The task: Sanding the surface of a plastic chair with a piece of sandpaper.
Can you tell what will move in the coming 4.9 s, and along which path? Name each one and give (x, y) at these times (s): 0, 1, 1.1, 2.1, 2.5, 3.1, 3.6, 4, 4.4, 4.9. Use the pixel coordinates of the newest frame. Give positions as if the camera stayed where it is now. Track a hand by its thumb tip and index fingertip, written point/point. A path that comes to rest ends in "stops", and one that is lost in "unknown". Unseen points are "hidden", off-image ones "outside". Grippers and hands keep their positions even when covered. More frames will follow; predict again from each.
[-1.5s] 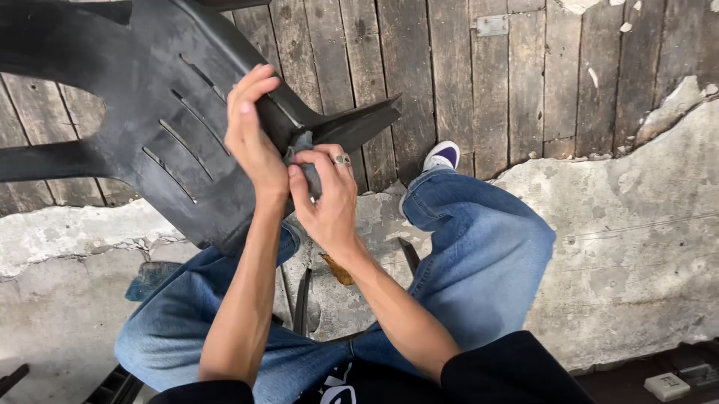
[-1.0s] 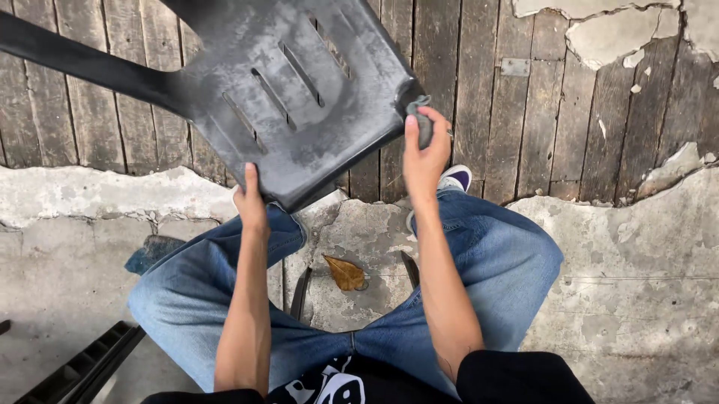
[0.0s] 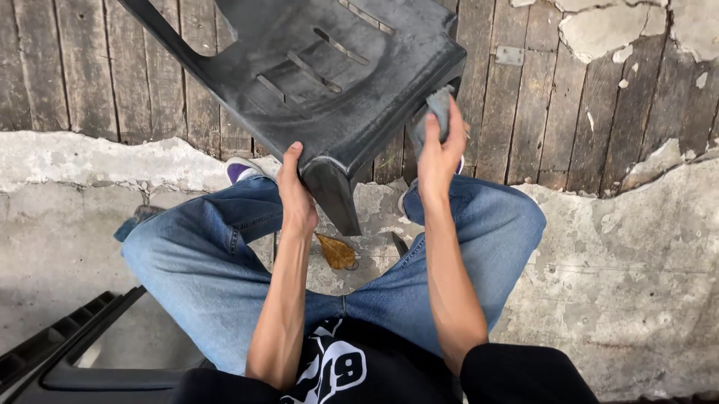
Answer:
black plastic chair: (326, 58) (310, 58) (311, 54) (269, 50) (285, 40) (294, 35) (310, 75) (373, 140) (374, 146) (372, 150)
gray piece of sandpaper: (434, 117) (359, 212) (358, 177) (330, 221) (322, 158) (346, 155) (313, 153) (368, 218) (327, 213) (352, 239)
left hand: (296, 145)/(312, 145) (295, 84)/(326, 79) (299, 82)/(334, 81) (222, 40)/(263, 33) (225, 22)/(265, 12) (270, 49)/(301, 42) (294, 125)/(327, 118) (303, 163)/(357, 149) (310, 185)/(370, 177) (312, 200)/(372, 187)
right hand: (432, 115)/(441, 100) (356, 228)/(352, 206) (353, 185)/(351, 166) (338, 240)/(329, 229) (324, 186)/(319, 173) (347, 166)/(345, 150) (337, 142)/(308, 111) (378, 212)/(365, 192) (335, 219)/(313, 206) (367, 267)/(341, 253)

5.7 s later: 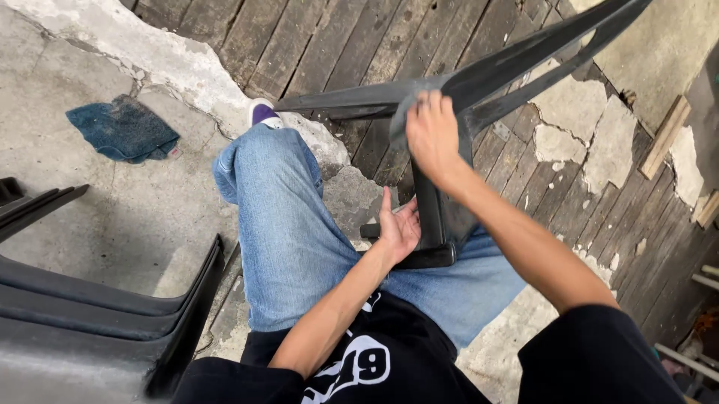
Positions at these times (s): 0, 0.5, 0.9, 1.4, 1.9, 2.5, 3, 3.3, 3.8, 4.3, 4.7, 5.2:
black plastic chair: (449, 157) (448, 165) (443, 168) (445, 176) (433, 172) (411, 161) (409, 161) (408, 164) (406, 161) (410, 162) (436, 156) (438, 153)
gray piece of sandpaper: (409, 119) (405, 209) (417, 214) (423, 167) (422, 121) (377, 153) (396, 83) (410, 211) (453, 177) (445, 141) (443, 198) (384, 107)
left hand: (384, 188)/(429, 197) (383, 192)/(419, 202) (366, 184)/(400, 183) (408, 182)/(394, 185) (389, 186)/(373, 196) (337, 181)/(342, 174) (335, 184)/(333, 182) (334, 183)/(344, 177) (345, 176)/(346, 178) (348, 180)/(353, 182) (382, 169)/(350, 150) (391, 155)/(376, 116)
right hand: (416, 122)/(420, 112) (414, 228)/(407, 208) (421, 231)/(415, 214) (415, 182)/(429, 161) (412, 136)/(424, 111) (380, 170)/(386, 134) (380, 99)/(392, 62) (415, 228)/(413, 218) (456, 187)/(460, 178) (444, 150)/(449, 140) (444, 202)/(448, 193) (395, 106)/(401, 95)

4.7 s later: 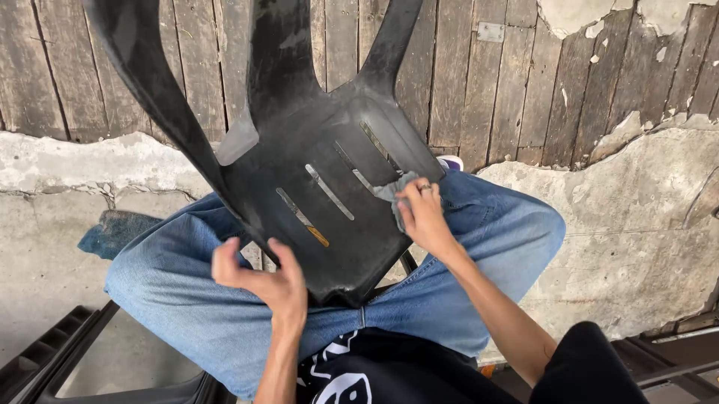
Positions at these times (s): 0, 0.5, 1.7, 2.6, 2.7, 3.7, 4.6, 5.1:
black plastic chair: (337, 182) (340, 160) (390, 311) (343, 152) (321, 103) (278, 19) (76, 240) (76, 240)
gray piece of sandpaper: (399, 195) (269, 146) (268, 207) (351, 187) (347, 175) (378, 75) (203, 210) outside
left hand: (272, 235)/(224, 237) (290, 202)/(229, 191) (212, 228)/(234, 174) (201, 123)/(205, 103) (162, 100)/(172, 87) (264, 94)/(261, 104) (146, 314)/(125, 291) outside
right hand: (402, 199)/(402, 188) (283, 135)/(280, 123) (267, 229)/(264, 203) (369, 174)/(355, 157) (367, 160)/(352, 146) (371, 57)/(390, 42) (183, 207)/(164, 188) outside

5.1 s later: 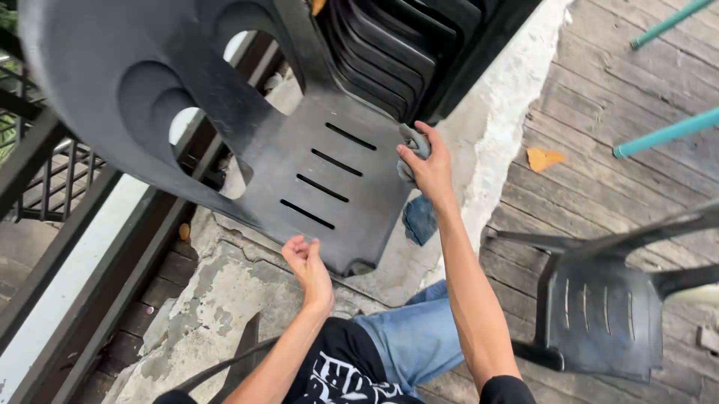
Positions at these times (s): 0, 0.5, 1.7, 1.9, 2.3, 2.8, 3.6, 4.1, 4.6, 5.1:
black plastic chair: (328, 177) (315, 189) (361, 165) (431, 156) (544, 212) (570, 301) outside outside outside outside
gray piece of sandpaper: (411, 153) (369, 117) (455, 88) (555, 116) (674, 219) outside outside outside outside outside
left hand: (313, 242)/(303, 237) (261, 256)/(271, 261) (310, 279)/(288, 263) (339, 241)/(317, 214) (428, 262)/(418, 228) (466, 252)/(465, 237) (663, 373)/(655, 374) (578, 383)/(557, 361) outside outside
right hand: (400, 148)/(415, 123) (349, 124)/(368, 104) (431, 80)/(444, 98) (541, 91)/(543, 110) (660, 194)/(657, 212) (707, 372)/(705, 388) outside outside outside outside

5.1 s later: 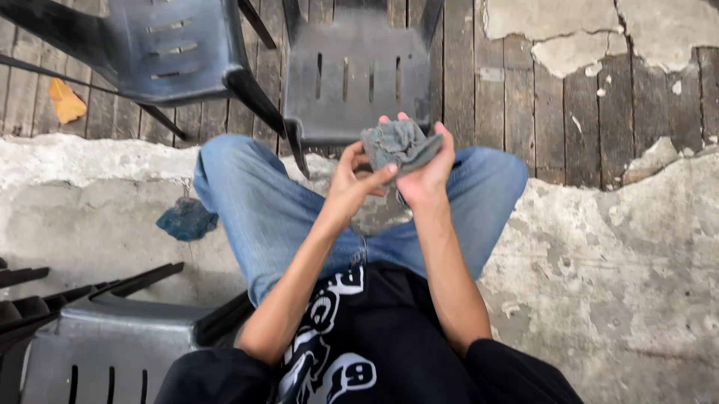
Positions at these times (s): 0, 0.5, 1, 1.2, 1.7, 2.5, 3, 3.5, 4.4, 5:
gray piece of sandpaper: (399, 147) (370, 196) (345, 204) (343, 184) (347, 121) (330, 95) (330, 106) (343, 136) (322, 108) (308, 91)
left hand: (390, 168)/(369, 142) (354, 197)/(353, 202) (335, 189)/(340, 181) (330, 172)/(327, 169) (313, 115)/(292, 105) (292, 108)/(282, 101) (291, 111)/(287, 104) (287, 111)/(288, 105) (284, 109)/(289, 106) (298, 114)/(293, 113)
right hand: (436, 122)/(400, 108) (412, 178)/(377, 183) (363, 210)/(353, 207) (368, 186)/(367, 172) (340, 148)/(335, 114) (317, 108)/(315, 80) (330, 113)/(320, 91) (336, 154)/(326, 128) (311, 124)/(311, 97) (305, 99)/(308, 72)

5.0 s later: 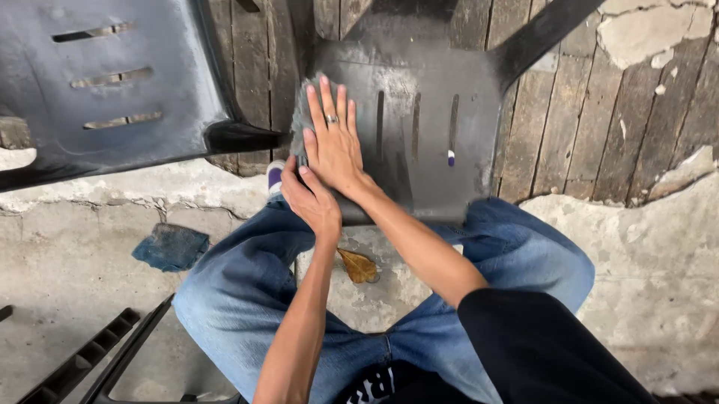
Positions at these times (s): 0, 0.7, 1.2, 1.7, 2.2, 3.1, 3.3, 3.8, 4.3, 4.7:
gray piece of sandpaper: (315, 118) (411, 209) (406, 117) (430, 194) (454, 163) (481, 118) (486, 127) (463, 168) (456, 64) (451, 130)
left hand: (305, 168)/(293, 156) (342, 175)/(332, 146) (353, 189)/(344, 151) (380, 170)/(336, 148) (384, 169)/(338, 146) (387, 173)/(341, 151) (388, 175)/(341, 152) (384, 173)/(338, 150) (380, 183)/(334, 161) (382, 180)/(344, 146)
right hand: (309, 130)/(313, 88) (398, 230)/(397, 195) (385, 123)/(392, 84) (416, 203)/(426, 169) (433, 170)/(461, 138) (480, 107)/(517, 107) (476, 118)/(512, 107) (452, 178)/(470, 158) (452, 73)/(461, 62) (439, 144)/(454, 131)

